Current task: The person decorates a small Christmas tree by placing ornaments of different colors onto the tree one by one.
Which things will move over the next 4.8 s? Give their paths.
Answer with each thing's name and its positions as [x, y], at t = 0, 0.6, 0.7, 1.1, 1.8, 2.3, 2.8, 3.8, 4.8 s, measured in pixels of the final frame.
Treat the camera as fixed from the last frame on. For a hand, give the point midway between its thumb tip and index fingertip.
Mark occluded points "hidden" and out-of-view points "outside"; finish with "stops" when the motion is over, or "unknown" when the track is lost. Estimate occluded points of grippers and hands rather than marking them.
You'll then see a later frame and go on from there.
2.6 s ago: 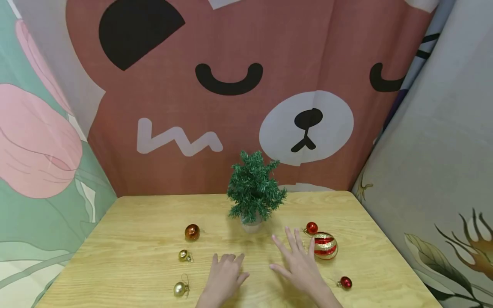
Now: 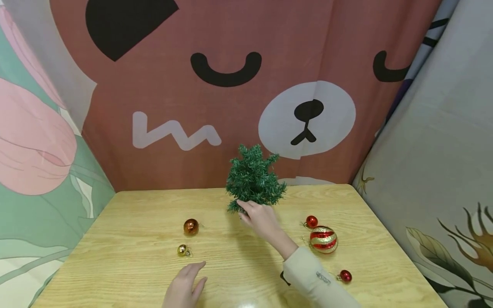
small matte pale gold ball ornament: [179, 284] [179, 284] [179, 284] [179, 284] [178, 283] [182, 282] [185, 278] [202, 250] [214, 228]
left hand: [208, 273] [171, 275] [170, 276] [171, 281] [178, 285] [183, 284] [186, 280] [204, 251] [216, 229]

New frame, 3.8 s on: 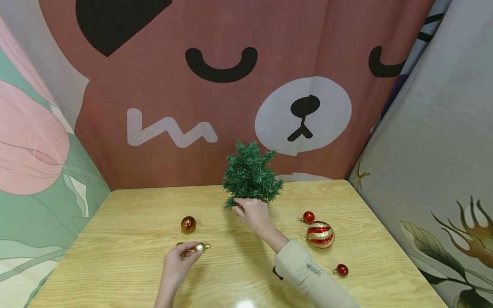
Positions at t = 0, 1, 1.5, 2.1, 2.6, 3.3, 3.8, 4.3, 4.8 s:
small matte pale gold ball ornament: [200, 248] [212, 225] [217, 218] [219, 212] [220, 209] [217, 209] stops
left hand: [202, 248] [214, 226] [218, 218] [220, 212] [222, 209] [219, 209] stops

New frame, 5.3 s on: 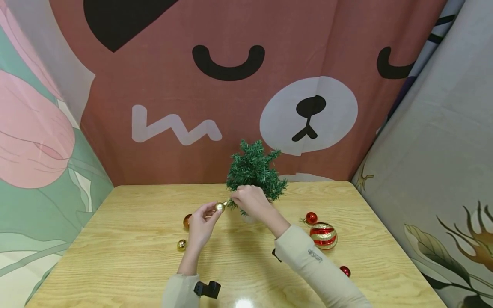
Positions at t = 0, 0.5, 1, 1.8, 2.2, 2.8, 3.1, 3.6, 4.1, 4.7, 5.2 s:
small matte pale gold ball ornament: [220, 207] [221, 206] [223, 207] [226, 212] [227, 212] stops
left hand: [221, 207] [222, 206] [224, 206] [225, 212] [227, 212] [225, 215] [222, 218] [215, 225] [203, 229] [191, 232] [181, 234]
right hand: [232, 199] [232, 202] [232, 203] [234, 201] [234, 198] [240, 190] [248, 188] [252, 184] [248, 183] [248, 185] [249, 188]

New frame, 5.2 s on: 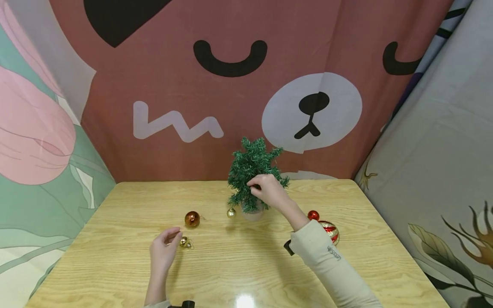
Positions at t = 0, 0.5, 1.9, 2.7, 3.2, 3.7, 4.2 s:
small shiny gold ball ornament: [184, 242] [184, 242] [184, 241] [186, 237] [191, 231] [198, 226] [205, 220]
left hand: [182, 232] [177, 238] [184, 241] [187, 237] [193, 231] [199, 226] [207, 220]

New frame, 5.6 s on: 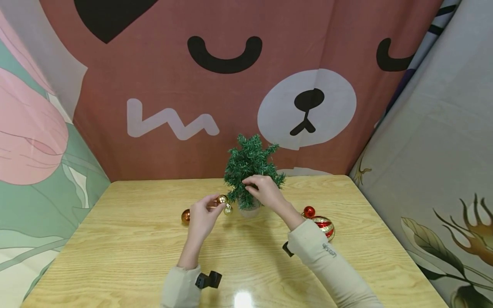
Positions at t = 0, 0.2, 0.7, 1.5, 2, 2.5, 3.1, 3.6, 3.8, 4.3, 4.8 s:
small shiny gold ball ornament: [222, 200] [225, 198] [229, 192] [232, 187] [233, 184] [228, 184] [228, 185] [230, 186] [230, 186] [233, 186] [233, 191]
left hand: [224, 200] [227, 197] [231, 191] [234, 185] [234, 183] [231, 183] [231, 185] [233, 184] [234, 185] [236, 184] [237, 190]

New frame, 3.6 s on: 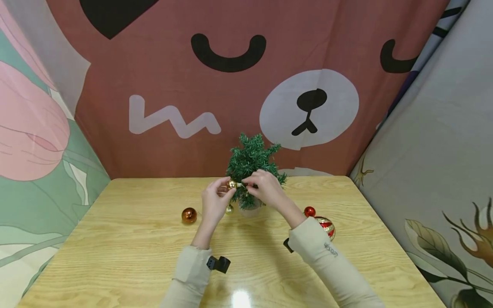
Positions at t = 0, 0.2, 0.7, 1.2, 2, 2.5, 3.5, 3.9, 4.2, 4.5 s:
small shiny gold ball ornament: [232, 185] [232, 185] [234, 185] [235, 190] [234, 195] [235, 200] stops
left hand: [235, 183] [235, 184] [237, 184] [238, 189] [239, 196] [239, 200] [237, 204] [234, 207] [231, 209] unknown
right hand: [246, 184] [246, 185] [247, 183] [247, 185] [247, 185] [248, 184] [251, 174] [250, 162] [247, 153] unknown

